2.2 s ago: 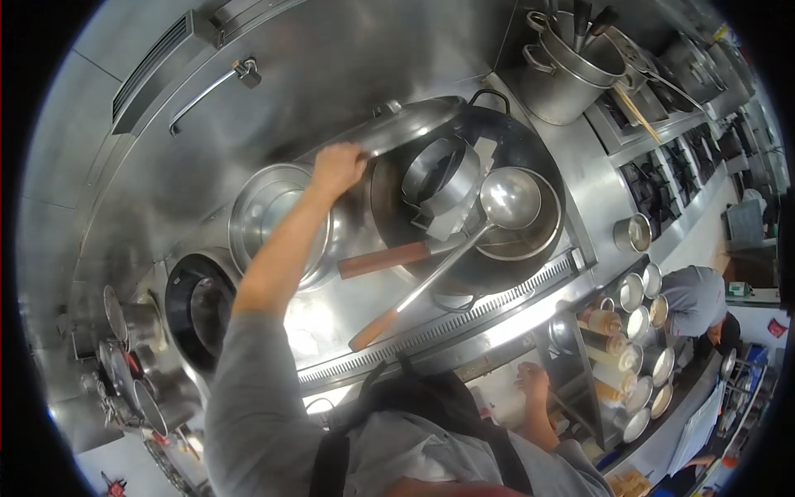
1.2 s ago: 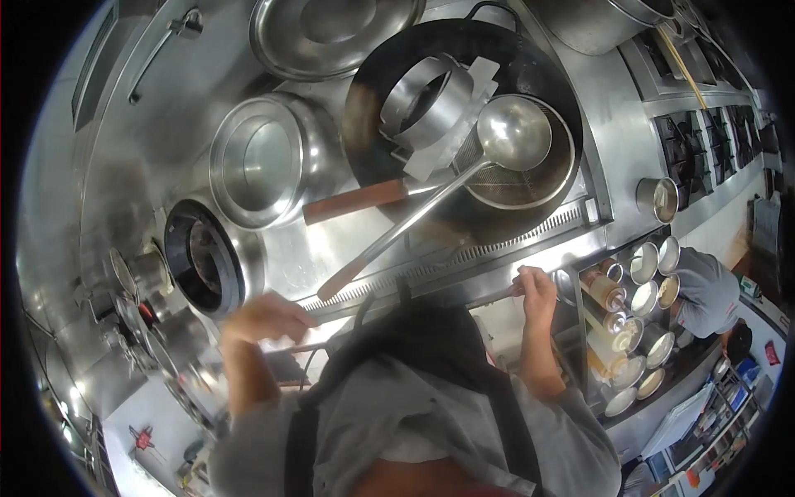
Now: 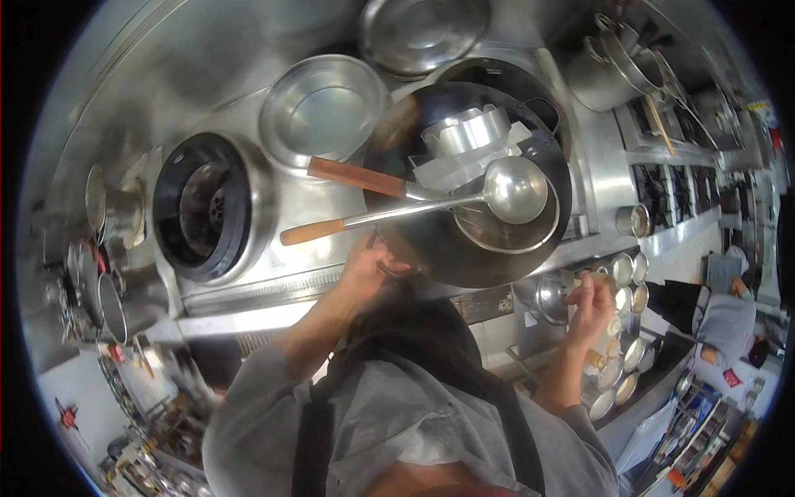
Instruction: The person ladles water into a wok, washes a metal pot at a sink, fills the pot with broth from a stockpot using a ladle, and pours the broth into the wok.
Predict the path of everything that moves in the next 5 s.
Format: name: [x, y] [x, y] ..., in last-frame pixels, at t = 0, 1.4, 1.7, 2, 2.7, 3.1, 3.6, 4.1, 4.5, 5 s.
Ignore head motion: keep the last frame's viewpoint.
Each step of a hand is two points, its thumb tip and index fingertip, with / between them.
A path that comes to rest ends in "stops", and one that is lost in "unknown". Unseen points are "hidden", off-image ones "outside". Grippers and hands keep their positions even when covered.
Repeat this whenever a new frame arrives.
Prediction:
black two-handled wok: [467, 184] [191, 290] [193, 283] [182, 278] [180, 298] [201, 302] [208, 302] [196, 280] [184, 221] [186, 212]
steel ladle with wooden handle: [429, 207] [429, 207] [429, 207] [429, 207] [429, 207] [429, 207] [221, 303] [233, 312] [270, 287] [299, 274]
notched steel ring: [467, 133] [235, 218] [215, 237] [199, 245] [179, 277] [192, 289] [151, 220] stops
left hand: [387, 255]/[396, 231] [168, 371]/[166, 348] [157, 363]/[153, 334] [138, 353]/[140, 325] [149, 375]/[150, 365] [185, 389]/[180, 369] [198, 389]/[197, 372] [200, 367]/[196, 355] [194, 296]/[191, 290] [195, 326]/[207, 319]
right hand: [586, 279]/[582, 280] [195, 220]/[209, 188] [211, 257]/[216, 226] [206, 261]/[215, 229] [181, 287]/[175, 254] [184, 297]/[169, 268] [238, 363]/[235, 337] [240, 351]/[231, 352] [284, 280]/[281, 272] [281, 297]/[275, 284]

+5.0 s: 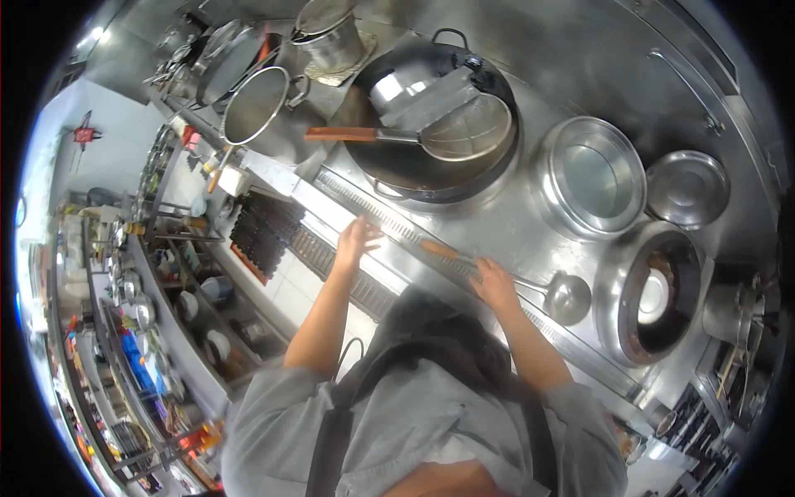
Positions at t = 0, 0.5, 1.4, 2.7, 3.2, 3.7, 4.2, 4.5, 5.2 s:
steel ladle with wooden handle: [512, 277] [507, 276] [421, 180] stops
small steel pot: [652, 296] [652, 296] [652, 296] [701, 309] [669, 239] [625, 166] [576, 257] [548, 263] [544, 252]
left hand: [363, 217]/[369, 220] [329, 374]/[325, 377] [408, 309]/[410, 302] [707, 305]/[700, 283] [655, 217]/[641, 226] [650, 195]/[631, 184] [570, 226]/[547, 239] [507, 242]/[509, 258] [485, 245]/[500, 253]
right hand: [472, 276]/[477, 262] [458, 261]/[460, 251] [523, 287]/[529, 262] [706, 356]/[705, 346] [710, 269]/[715, 260] [681, 256]/[678, 246] [642, 318]/[639, 306] [623, 322]/[620, 312] [599, 343]/[599, 336]

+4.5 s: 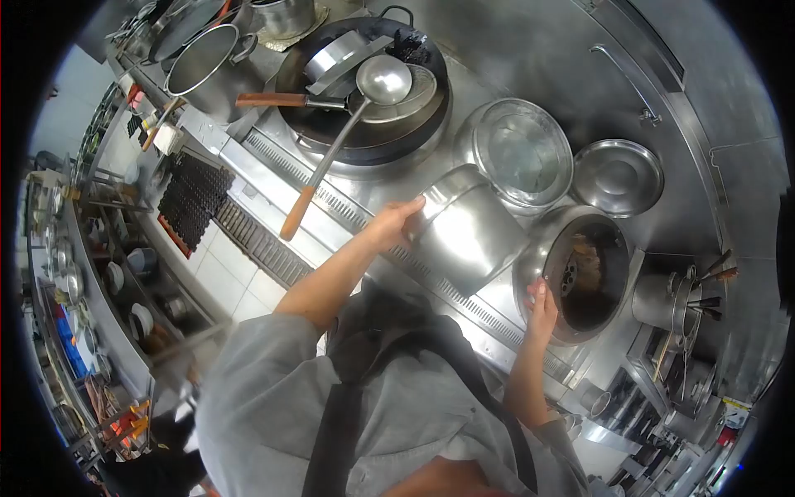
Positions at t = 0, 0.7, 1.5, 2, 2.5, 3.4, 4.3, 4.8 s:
small steel pot: [466, 230] [462, 223] [435, 209] [442, 207] stops
tall steel stockpot: [215, 72] [215, 72] [215, 72] [211, 72] [207, 82] [196, 98] [171, 157] [271, 204]
left hand: [421, 196]/[423, 215] [399, 201]/[415, 214] [371, 254]/[390, 235] [188, 87]/[193, 95] [167, 100]/[173, 101] [162, 117]/[166, 116] [93, 166]/[117, 127] [172, 171]/[184, 163]
right hand: [544, 285]/[541, 278] [520, 309]/[520, 305] [435, 307]/[440, 307] [369, 199]/[377, 191] [268, 171]/[276, 161] [266, 184]/[273, 176] [174, 271]/[192, 256] [216, 333]/[267, 342]

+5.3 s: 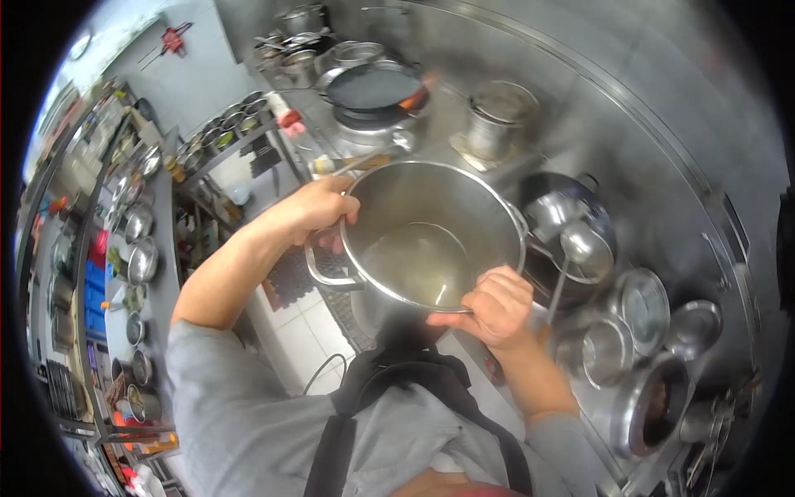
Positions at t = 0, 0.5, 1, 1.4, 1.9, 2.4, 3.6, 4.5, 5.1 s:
tall steel stockpot: [429, 246] [275, 139] [241, 110] [237, 99] [257, 69] [297, 57] [324, 49] stops
left hand: [353, 211]/[357, 212] [239, 160]/[244, 158] [208, 126]/[210, 123] [209, 110]/[214, 105] [235, 72]/[240, 70] [287, 42]/[289, 42] [325, 30]/[326, 28] stops
right hand: [432, 321]/[478, 313] [292, 192]/[310, 183] [309, 96]/[313, 94] [318, 94]/[321, 97] [319, 97]/[323, 100] [337, 127]/[341, 128] [364, 172]/[367, 178] stops

